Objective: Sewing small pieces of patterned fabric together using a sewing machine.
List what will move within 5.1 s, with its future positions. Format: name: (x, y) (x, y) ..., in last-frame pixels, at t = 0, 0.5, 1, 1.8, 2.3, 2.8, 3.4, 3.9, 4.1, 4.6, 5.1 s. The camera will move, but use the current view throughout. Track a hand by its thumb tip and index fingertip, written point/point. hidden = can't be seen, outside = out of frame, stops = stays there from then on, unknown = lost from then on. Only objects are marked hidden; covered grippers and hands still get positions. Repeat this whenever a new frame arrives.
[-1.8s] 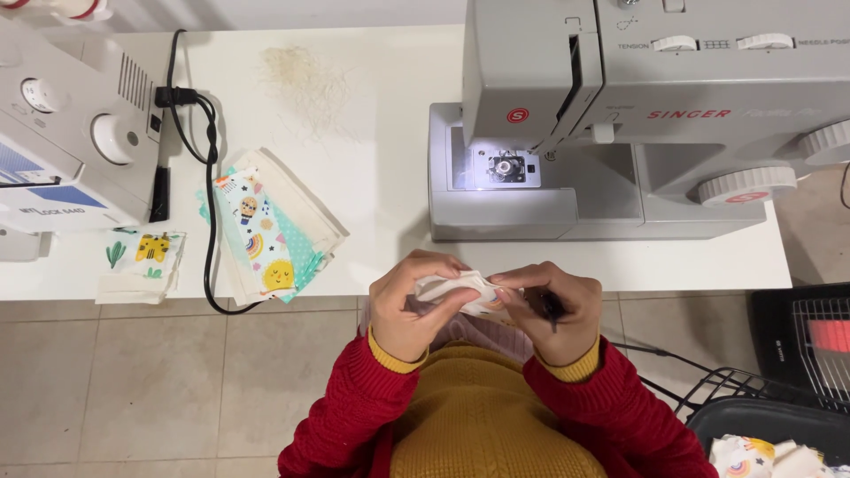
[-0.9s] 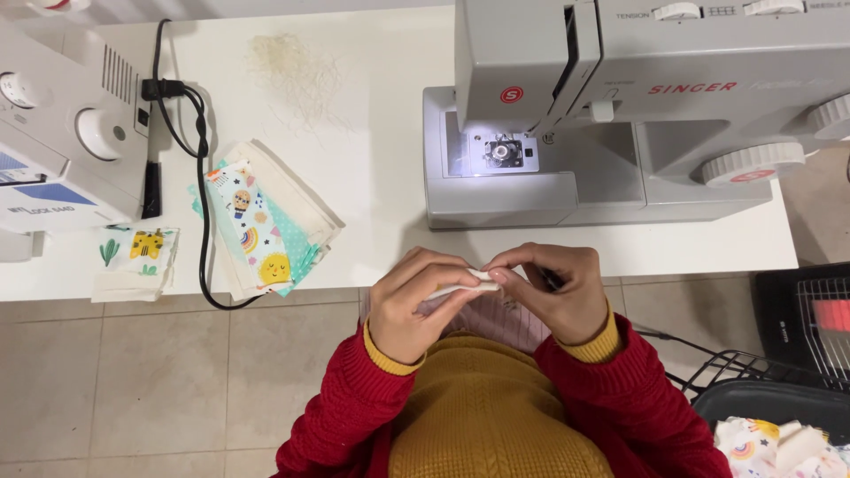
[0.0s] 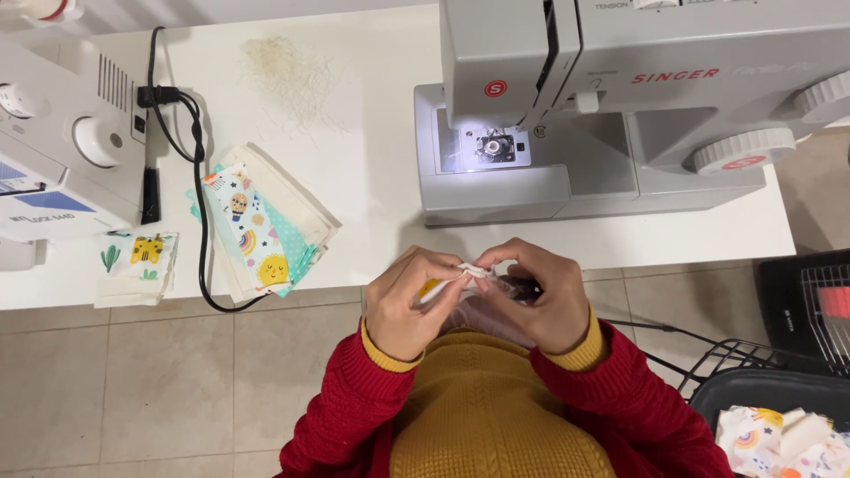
small white patterned fabric piece: (467, 279) (473, 221) (473, 201) (489, 192) (478, 187) (470, 171) (460, 156) (463, 148) stops
black thread snips: (521, 287) (522, 201) (517, 177) (521, 171) (528, 194) (518, 187) (573, 193) hidden hidden hidden (564, 182)
left hand: (463, 274)/(451, 271) (441, 188)/(430, 168) (424, 142)/(424, 130) (475, 200)/(478, 162) (500, 219)/(492, 172) (498, 209)/(491, 158) (489, 182)/(476, 160) (499, 171)/(483, 157) (495, 170)/(485, 149) (495, 171)/(485, 150) (490, 177)/(476, 154)
right hand: (478, 283)/(481, 262) (500, 202)/(510, 183) (507, 187)/(521, 163) (505, 178)/(522, 157) (533, 195)/(509, 164) (540, 187)/(513, 159) (581, 175)/(577, 150) (584, 178)/(577, 155) (584, 206)/(575, 186) (573, 166)/(560, 142) (558, 173)/(531, 145)

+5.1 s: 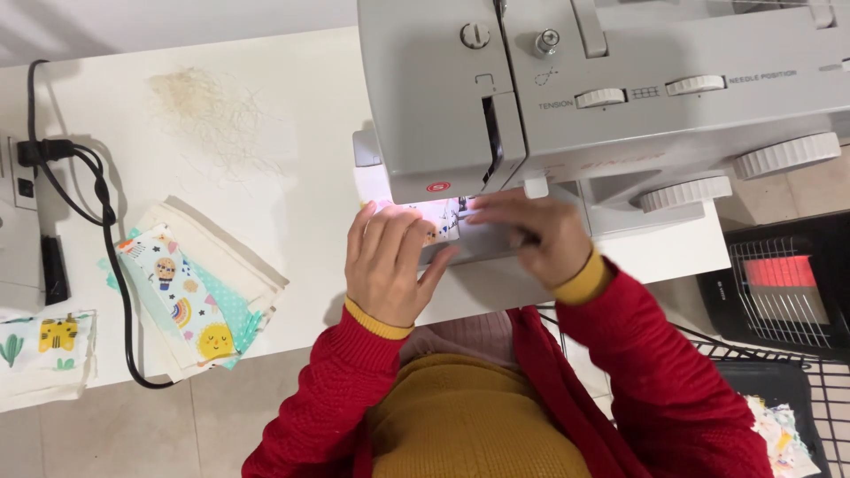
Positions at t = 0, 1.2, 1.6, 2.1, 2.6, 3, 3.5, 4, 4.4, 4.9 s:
small white patterned fabric piece: (413, 212) (407, 212) (404, 205) (406, 210) (405, 208) (404, 205) (405, 208) (409, 206) (385, 189) (372, 175)
black thread snips: (526, 238) (490, 267) (493, 278) (559, 273) (558, 272) (555, 271) (484, 271) (473, 264) (470, 261) (464, 254)
left hand: (449, 244)/(430, 227) (448, 254)/(449, 240) (441, 245)/(447, 212) (441, 252)/(448, 210) (441, 248)/(448, 207) (442, 252)/(447, 208) (443, 247)/(451, 204) (441, 235)/(450, 197) (434, 242)/(437, 204) (438, 247)/(432, 201)
right hand: (518, 224)/(489, 202) (503, 249)/(460, 220) (503, 258)/(462, 233) (573, 201)/(534, 187) (557, 199)/(526, 195) (560, 198)/(525, 193) (481, 242)/(464, 216) (483, 239)/(461, 217) (487, 239)/(457, 209) (482, 230)/(454, 203)

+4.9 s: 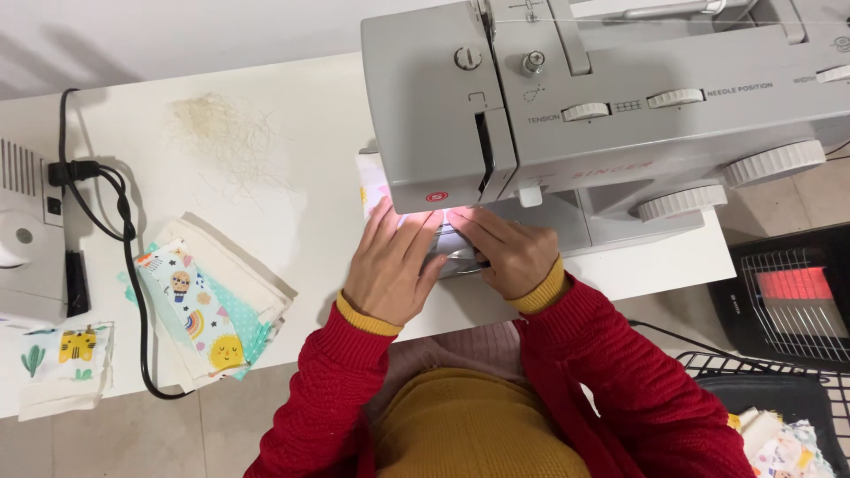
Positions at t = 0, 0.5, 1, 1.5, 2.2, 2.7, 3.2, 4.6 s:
small white patterned fabric piece: (380, 189) (373, 181) (370, 182) (372, 182) (376, 175) (378, 175) (396, 228) (387, 287)
black thread snips: (469, 263) (486, 269) (551, 281) (561, 279) (563, 279) (518, 244) hidden (429, 242)
left hand: (444, 256)/(437, 212) (440, 253)/(433, 213) (437, 247)/(424, 222) (438, 244)/(423, 230) (434, 238)/(416, 212) (426, 224)/(408, 189) (432, 284)/(415, 245) (347, 272)/(342, 289)
right hand: (486, 239)/(458, 214) (493, 238)/(470, 219) (562, 217)/(530, 201) (556, 214)/(531, 208) (561, 243)/(534, 233) (529, 165)/(535, 193) (513, 146)/(517, 164) (422, 258)/(446, 242)

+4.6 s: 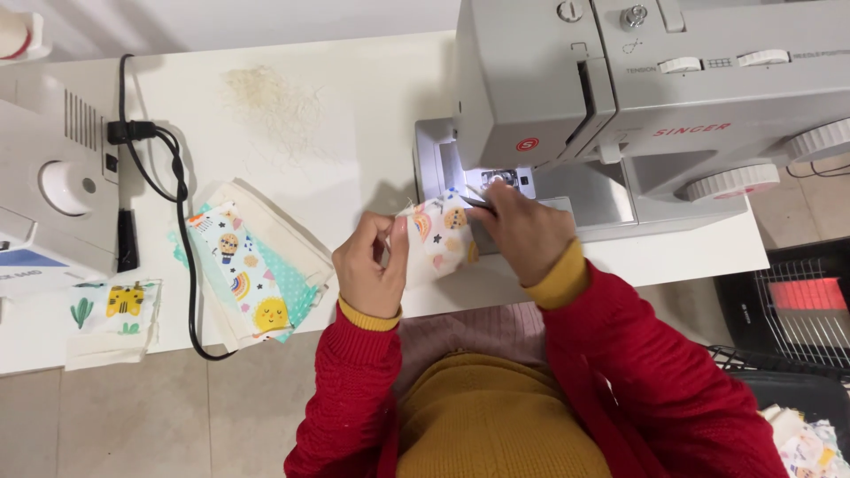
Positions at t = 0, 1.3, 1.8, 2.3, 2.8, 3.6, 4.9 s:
small white patterned fabric piece: (436, 239) (451, 247) (440, 248) (435, 246) (438, 249) (443, 258) (480, 221)
black thread snips: (478, 200) (467, 228) (454, 222) (448, 219) (449, 219) (453, 220) (503, 240)
left hand: (400, 221)/(394, 237) (435, 202)/(441, 211) (437, 211)/(439, 200) (394, 176)/(398, 171) (271, 142)/(285, 74) (444, 252)/(428, 213) (387, 150)/(392, 151)
right hand: (470, 216)/(494, 201) (462, 251)/(481, 230) (445, 238)/(465, 222) (443, 236)/(462, 224) (444, 235)/(463, 220) (448, 236)/(464, 220) (509, 231)/(500, 206)

